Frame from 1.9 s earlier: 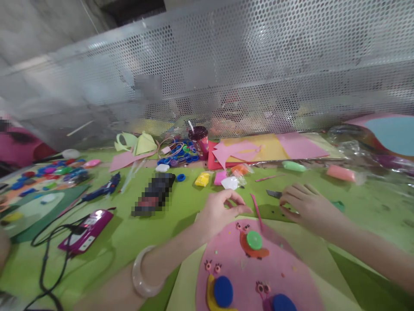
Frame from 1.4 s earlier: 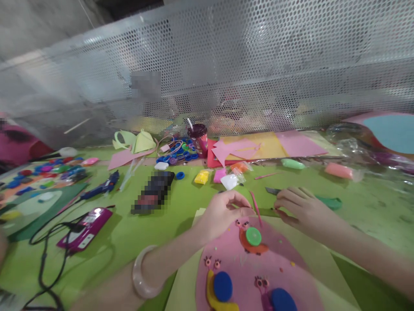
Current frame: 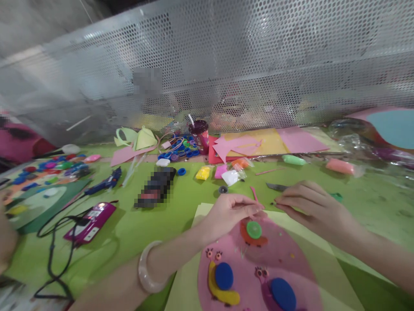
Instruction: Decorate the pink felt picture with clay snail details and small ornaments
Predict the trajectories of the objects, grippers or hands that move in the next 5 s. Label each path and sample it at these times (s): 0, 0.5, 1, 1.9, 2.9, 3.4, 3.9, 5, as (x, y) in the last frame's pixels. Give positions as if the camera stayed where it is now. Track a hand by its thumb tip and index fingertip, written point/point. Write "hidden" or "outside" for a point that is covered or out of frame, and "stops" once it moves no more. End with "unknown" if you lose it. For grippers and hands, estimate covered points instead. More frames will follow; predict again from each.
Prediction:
small black clay flower: hidden (268, 215) (268, 215) (269, 212) (271, 219) (268, 218) (256, 204) (272, 218)
left hand: (262, 208)/(265, 210) (272, 214)/(280, 219) (272, 216)/(280, 218) (274, 217)/(283, 221) (275, 223)/(275, 224) (268, 215)/(265, 220) (253, 199)/(252, 204) (271, 217)/(271, 223)
right hand: (284, 206)/(278, 206) (285, 220)/(274, 218) (281, 218)/(271, 219) (283, 216)/(271, 217) (279, 222)/(274, 224) (289, 199)/(282, 195) (289, 197)/(291, 205) (283, 222)/(278, 222)

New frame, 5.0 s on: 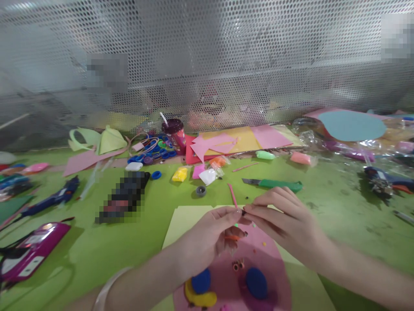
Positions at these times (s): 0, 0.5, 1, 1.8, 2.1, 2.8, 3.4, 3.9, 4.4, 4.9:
small black clay flower: (243, 212) (244, 214) (244, 216) (240, 212) (237, 207) (233, 202) (240, 210) (242, 214) stops
left hand: (242, 211)/(243, 216) (243, 213)/(246, 217) (244, 215)/(248, 219) (239, 210)/(243, 215) (235, 205)/(238, 211) (233, 199)/(236, 210) (238, 204)/(241, 213) (241, 212)/(244, 218) (241, 210)/(243, 217) (241, 209)/(242, 215)
right hand: (252, 214)/(248, 215) (254, 215)/(249, 216) (256, 220)/(249, 221) (269, 194)/(261, 192) (271, 193)/(271, 197) (264, 190)/(264, 195) (252, 215)/(248, 215) (253, 219)/(245, 216) (254, 221)/(246, 219) (252, 218)/(245, 215)

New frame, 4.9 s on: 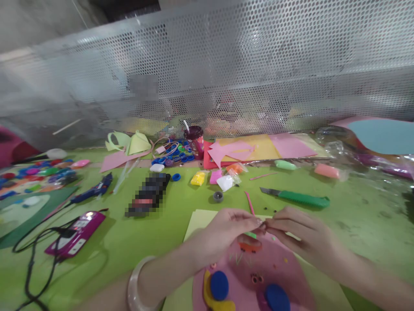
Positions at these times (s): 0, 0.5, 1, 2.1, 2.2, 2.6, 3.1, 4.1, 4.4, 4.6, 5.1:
left hand: (263, 220)/(263, 227) (258, 216)/(263, 223) (257, 218)/(262, 226) (262, 219)/(266, 225) (264, 220)/(268, 226) (263, 219)/(270, 224) (263, 221)/(273, 226) (265, 222)/(272, 226) (265, 223)/(271, 225) (266, 225)/(273, 226) (268, 226)/(271, 230)
right hand: (274, 231)/(267, 228) (275, 224)/(269, 223) (275, 226)/(267, 224) (284, 226)/(270, 228) (284, 226)/(269, 228) (279, 225)/(269, 226) (275, 229)/(269, 225) (274, 227)/(266, 225) (274, 227)/(265, 224) (276, 229)/(264, 224) (270, 226)/(268, 229)

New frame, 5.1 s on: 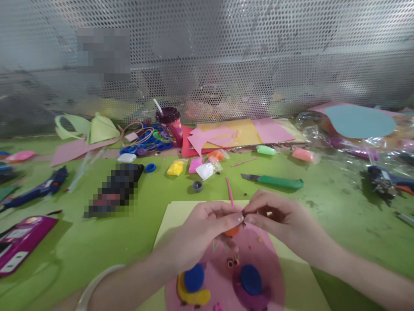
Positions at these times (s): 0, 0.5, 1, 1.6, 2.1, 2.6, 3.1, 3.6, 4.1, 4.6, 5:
small black clay flower: (244, 215) (240, 209) (242, 212) (241, 212) (241, 212) (240, 210) (232, 202) (239, 209) (241, 211) stops
left hand: (245, 216)/(249, 218) (239, 207)/(245, 211) (242, 210)/(247, 215) (241, 211)/(246, 215) (241, 210)/(245, 213) (238, 208)/(240, 212) (230, 199)/(231, 204) (236, 207)/(239, 211) (240, 209)/(242, 213) stops
right hand: (247, 215)/(246, 218) (252, 217)/(239, 211) (253, 215)/(245, 216) (253, 216)/(242, 216) (254, 215)/(243, 216) (255, 217)/(239, 211) (250, 194)/(245, 194) (250, 208)/(243, 208) (252, 210)/(240, 208) (251, 212)/(239, 208) (252, 213)/(242, 210)

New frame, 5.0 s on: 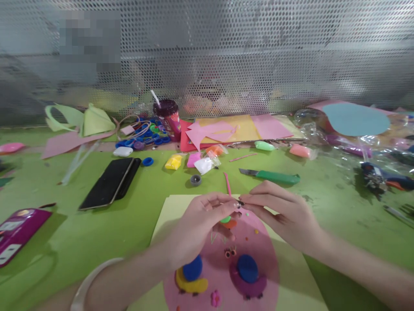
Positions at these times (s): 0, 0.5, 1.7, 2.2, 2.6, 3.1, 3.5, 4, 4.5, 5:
left hand: (238, 203)/(239, 205) (240, 201)/(243, 208) (234, 195)/(235, 206) (233, 196)/(234, 205) (235, 197)/(236, 204) (239, 200)/(241, 209) (238, 204)/(241, 210) (242, 204)/(245, 211) (245, 211)/(248, 206) (244, 211)/(247, 213)
right hand: (251, 205)/(242, 202) (252, 205)/(241, 204) (255, 189)/(252, 189) (254, 189)/(254, 193) (257, 194)/(254, 195) (258, 208)/(249, 209) (254, 209)/(246, 211) (252, 207)/(244, 209) (252, 209)/(247, 209) (252, 212)/(242, 206)

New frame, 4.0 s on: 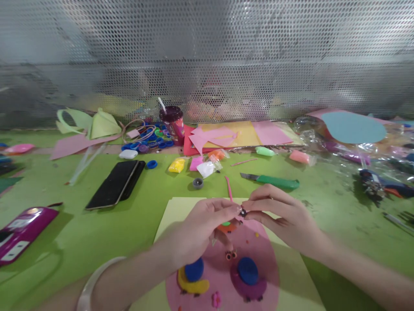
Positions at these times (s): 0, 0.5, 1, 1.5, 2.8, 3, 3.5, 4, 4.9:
small black clay flower: (243, 213) (244, 211) (244, 213) (244, 214) (244, 214) (239, 213) (214, 234) (204, 233) (201, 220)
left hand: (243, 206)/(246, 213) (245, 213)/(248, 208) (245, 213)/(247, 215) (243, 209)/(247, 215) (243, 214)/(245, 218) (237, 198)/(239, 211) (184, 180)/(188, 193) (185, 189)/(188, 208) (195, 212)/(199, 214)
right hand: (252, 210)/(245, 211) (252, 211)/(247, 210) (252, 214)/(243, 208) (250, 217)/(243, 212) (245, 218)/(237, 210) (245, 216)/(239, 211) (217, 233)/(214, 235) (205, 226)/(204, 232) (208, 217)/(205, 221)

